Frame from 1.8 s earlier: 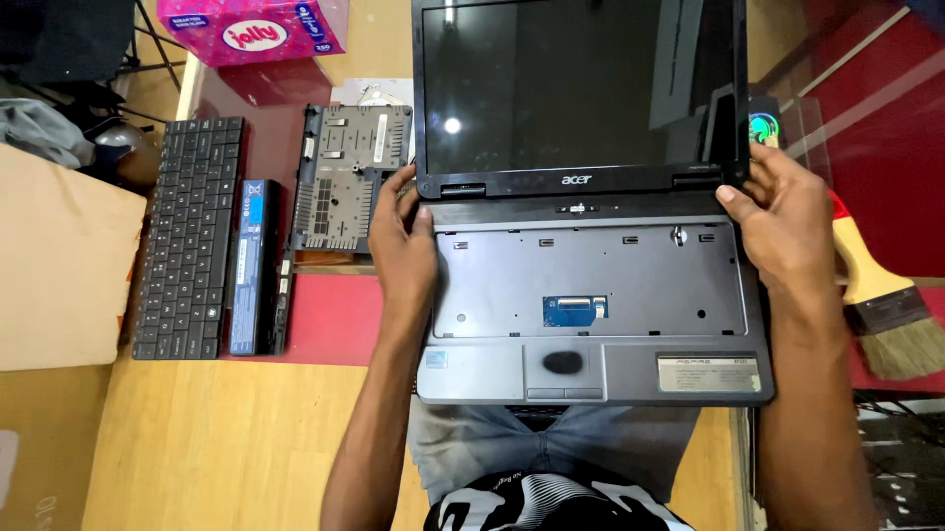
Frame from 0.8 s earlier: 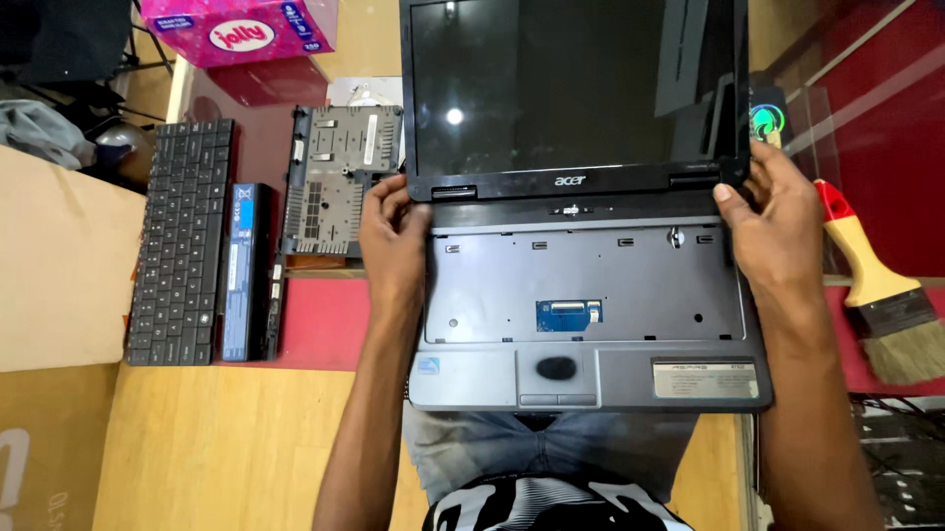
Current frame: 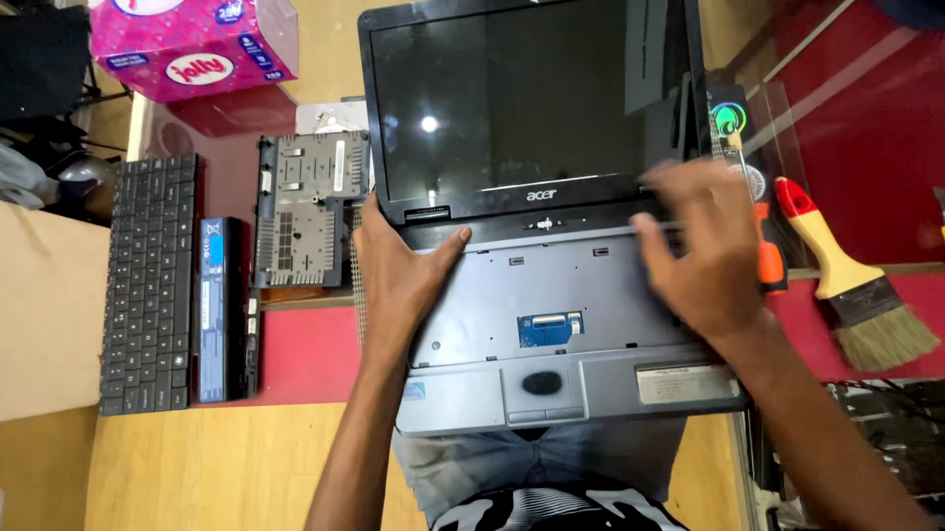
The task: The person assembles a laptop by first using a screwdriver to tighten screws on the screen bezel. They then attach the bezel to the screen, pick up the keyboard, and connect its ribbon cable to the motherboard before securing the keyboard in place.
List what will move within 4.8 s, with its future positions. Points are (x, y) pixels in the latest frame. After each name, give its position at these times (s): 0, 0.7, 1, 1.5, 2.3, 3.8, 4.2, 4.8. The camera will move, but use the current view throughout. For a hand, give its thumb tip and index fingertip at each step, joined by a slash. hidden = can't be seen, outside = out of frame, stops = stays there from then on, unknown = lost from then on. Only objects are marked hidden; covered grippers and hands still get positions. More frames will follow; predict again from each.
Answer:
black and grey Acer laptop: (546, 221) (546, 225) (547, 225) (548, 223) (545, 222) (546, 230) (573, 207) (557, 212)
left hand: (470, 246)/(377, 202) (468, 250)/(379, 202) (468, 247)/(380, 199) (470, 249)/(381, 199) (426, 225)/(380, 207) (426, 350)/(425, 327) (174, 387)/(156, 375) (104, 326)/(92, 330)
right hand: (621, 231)/(644, 195) (584, 250)/(574, 232) (594, 250)/(583, 235) (703, 217)/(688, 204) (663, 218)/(656, 202) (706, 165)/(708, 130) (702, 160)/(722, 162) (693, 163)/(706, 135)

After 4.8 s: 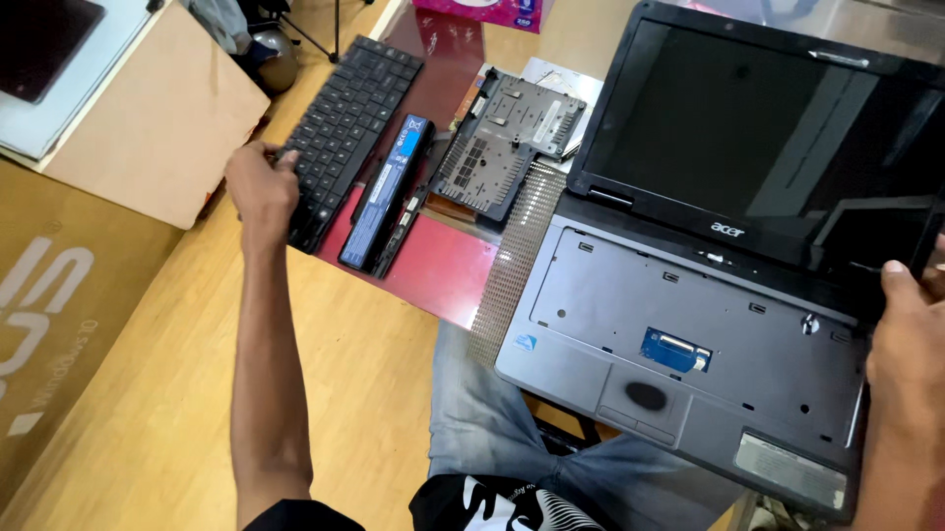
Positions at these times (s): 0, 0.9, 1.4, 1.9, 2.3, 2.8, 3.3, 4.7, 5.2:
black laptop keyboard with silver back: (340, 140) (703, 303) (713, 326) (738, 353) (711, 423) (692, 430) (689, 445) (677, 441) (673, 436)
left hand: (295, 160)/(284, 158) (625, 265)/(661, 251) (662, 281)/(676, 277) (683, 337)/(686, 338) (635, 451)/(655, 445) (634, 456)/(647, 447) (645, 502)/(662, 437) (661, 445)/(671, 381) (675, 436)/(678, 379)
right hand: (897, 273)/(927, 252) outside/(937, 255) outside/(938, 253) outside (914, 275)/(904, 267) (696, 420)/(696, 402) (716, 378)/(715, 376) (709, 364)/(707, 349) (694, 365)/(701, 372)

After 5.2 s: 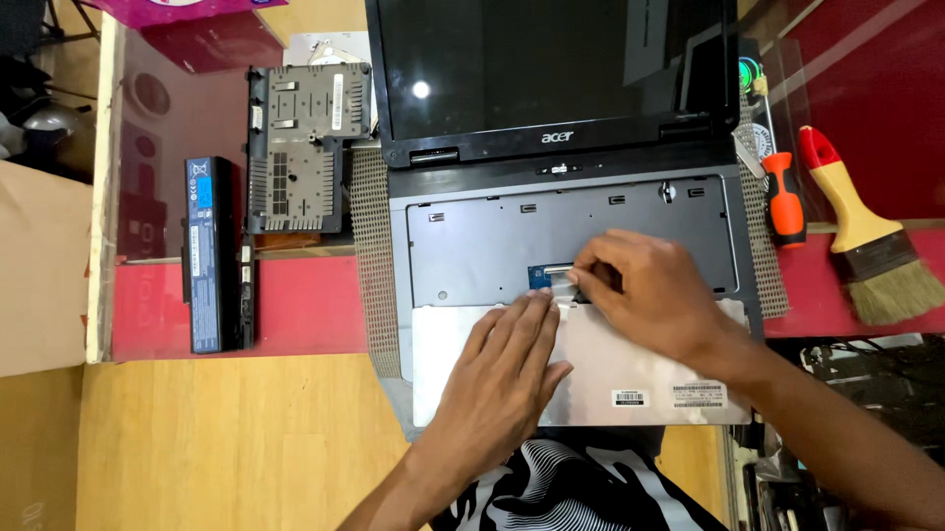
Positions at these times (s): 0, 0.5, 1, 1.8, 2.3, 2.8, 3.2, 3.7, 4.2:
left hand: (574, 371)/(555, 316) (579, 364)/(560, 305) (577, 361)/(563, 302) (586, 360)/(573, 302) (591, 358)/(574, 297) (587, 350)/(571, 296) (602, 352)/(574, 298) stops
right hand: (575, 285)/(583, 289) (567, 284)/(587, 289) (570, 286)/(590, 283) (591, 288)/(585, 278) (602, 299)/(571, 279) (606, 306)/(572, 278) (610, 307)/(577, 279) (608, 307)/(576, 279) (596, 309)/(574, 281)

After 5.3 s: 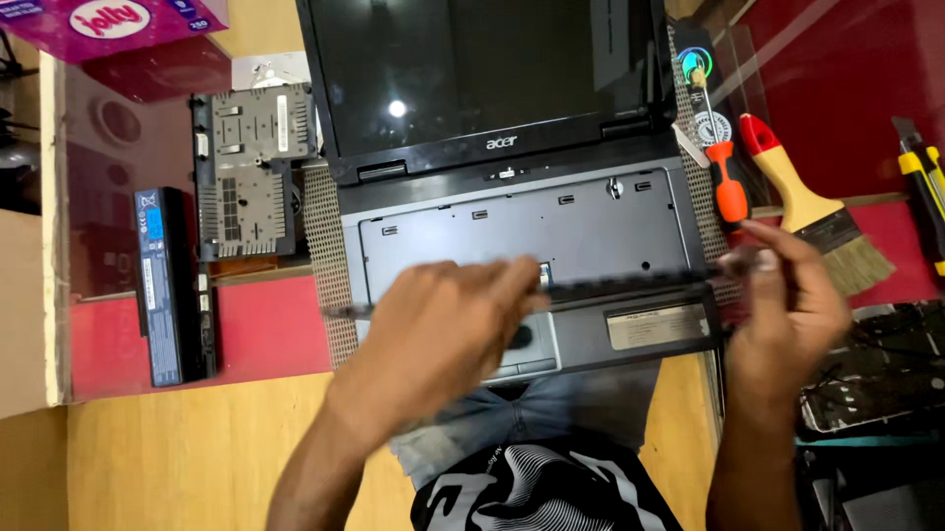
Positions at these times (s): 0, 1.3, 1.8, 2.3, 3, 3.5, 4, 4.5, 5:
black laptop keyboard with silver back: (539, 291) (526, 246) stops
left hand: (548, 310)/(520, 306) (519, 260)/(516, 212) (515, 269)/(517, 209) (517, 270)/(512, 207) (485, 287)/(451, 215) (477, 314)/(414, 273) (468, 297)/(399, 256) (472, 274)/(394, 244) (477, 266)/(396, 222)
right hand: (763, 262)/(752, 235) (611, 262)/(610, 208) (586, 238)/(594, 195) (594, 228)/(596, 182) (594, 233)/(598, 187) (600, 242)/(598, 193) (602, 243)/(598, 196) (603, 242)/(601, 194) (603, 246)/(589, 200)

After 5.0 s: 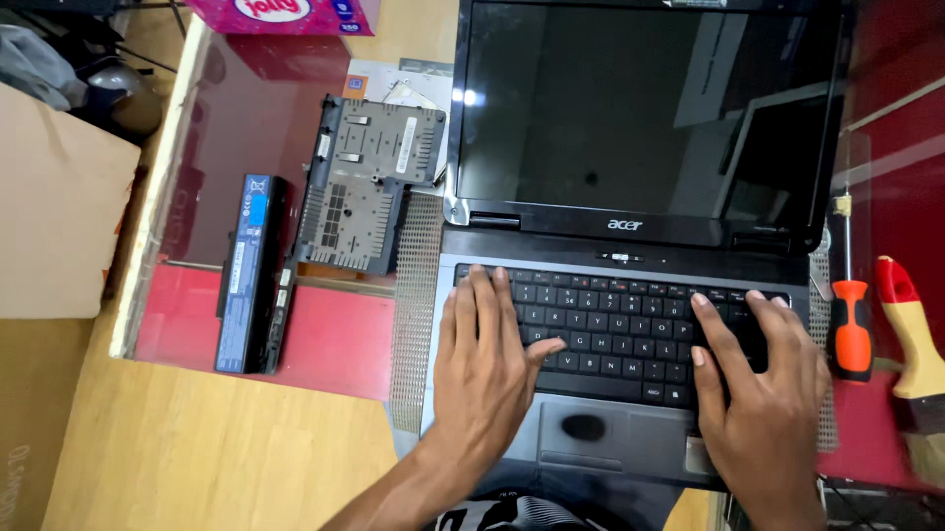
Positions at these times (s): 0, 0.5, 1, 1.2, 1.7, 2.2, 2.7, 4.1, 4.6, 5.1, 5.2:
left hand: (567, 345)/(498, 279) (552, 332)/(500, 276) (554, 342)/(523, 278) (552, 337)/(530, 275) (552, 347)/(529, 289) (543, 347)/(493, 291) (511, 339)/(481, 284) (479, 322)/(480, 283) (502, 329)/(489, 287) (693, 402)/(727, 332) (711, 399)/(740, 331)
right hand: (705, 361)/(703, 311) (708, 349)/(706, 309) (660, 362)/(666, 305) (579, 353)/(578, 295) (581, 353)/(577, 297) (640, 384)/(634, 323) (514, 336)/(487, 280) (497, 332)/(482, 278) (757, 366)/(785, 316) (764, 356)/(782, 316) (770, 352)/(784, 316)

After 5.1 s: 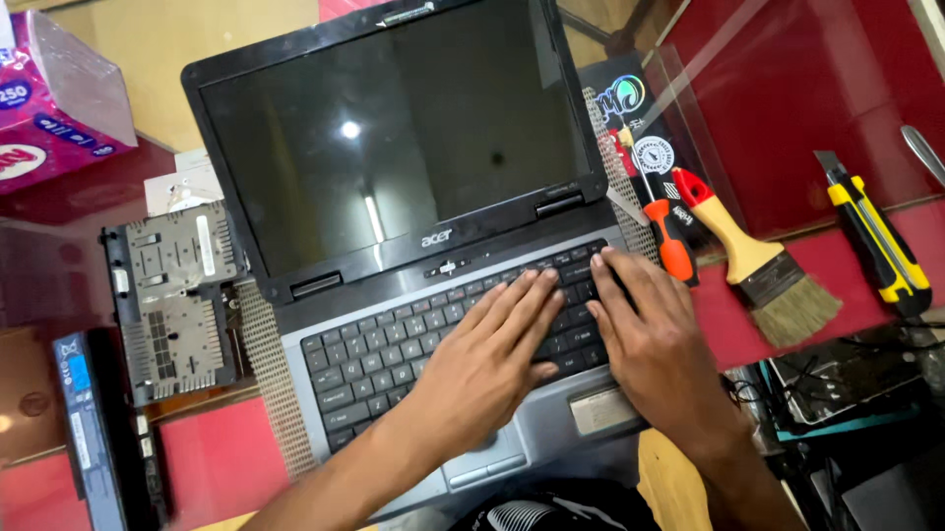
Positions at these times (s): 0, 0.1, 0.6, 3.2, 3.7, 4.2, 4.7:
black and grey Acer laptop: (447, 265) (447, 265) (447, 265) (470, 389) (486, 349) (473, 325) (477, 195)
left hand: (554, 376)/(553, 303) (567, 367)/(565, 296) (569, 360)/(571, 295) outside (408, 522)/(405, 471) (218, 510)/(140, 436) (201, 346)/(170, 289)
right hand: (592, 310)/(593, 268) (596, 304)/(594, 266) (632, 344)/(629, 306) (691, 499)/(753, 442) (641, 413)/(607, 395) (706, 358)/(728, 267) (684, 226)/(688, 146)

